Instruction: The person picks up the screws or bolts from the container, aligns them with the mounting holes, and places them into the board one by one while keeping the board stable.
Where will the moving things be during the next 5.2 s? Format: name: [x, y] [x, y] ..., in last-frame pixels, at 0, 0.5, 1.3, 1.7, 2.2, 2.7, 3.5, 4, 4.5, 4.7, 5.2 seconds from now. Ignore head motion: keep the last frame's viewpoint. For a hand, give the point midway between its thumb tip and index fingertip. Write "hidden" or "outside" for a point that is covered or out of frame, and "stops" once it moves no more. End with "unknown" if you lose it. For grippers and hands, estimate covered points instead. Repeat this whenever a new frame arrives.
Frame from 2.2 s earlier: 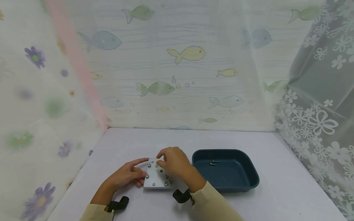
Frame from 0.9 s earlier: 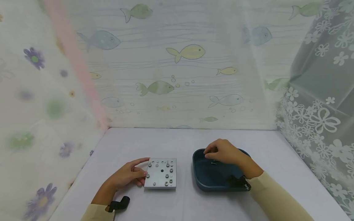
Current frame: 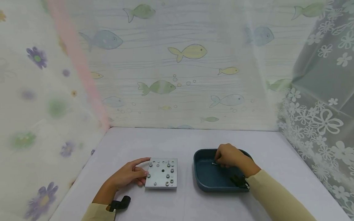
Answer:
small silver screw: hidden hidden hidden hidden [185, 152] [169, 156] [163, 160] [163, 161] hidden hidden hidden
right hand: [214, 162] [214, 165] [214, 159] [202, 151] [182, 149] [167, 153] [161, 157] [161, 158] [162, 162] [162, 162] [163, 157]

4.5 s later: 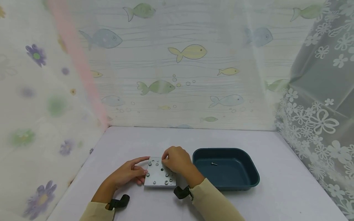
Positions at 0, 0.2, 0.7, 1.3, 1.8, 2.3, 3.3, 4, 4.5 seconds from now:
short silver bolt: [213, 164] [213, 164] [213, 164] [213, 164] [213, 164] [213, 164] [213, 163] [201, 152] hidden
right hand: [161, 161] [161, 161] [162, 156] [187, 152] [207, 159] [211, 163] [211, 162] [198, 152] [181, 154]

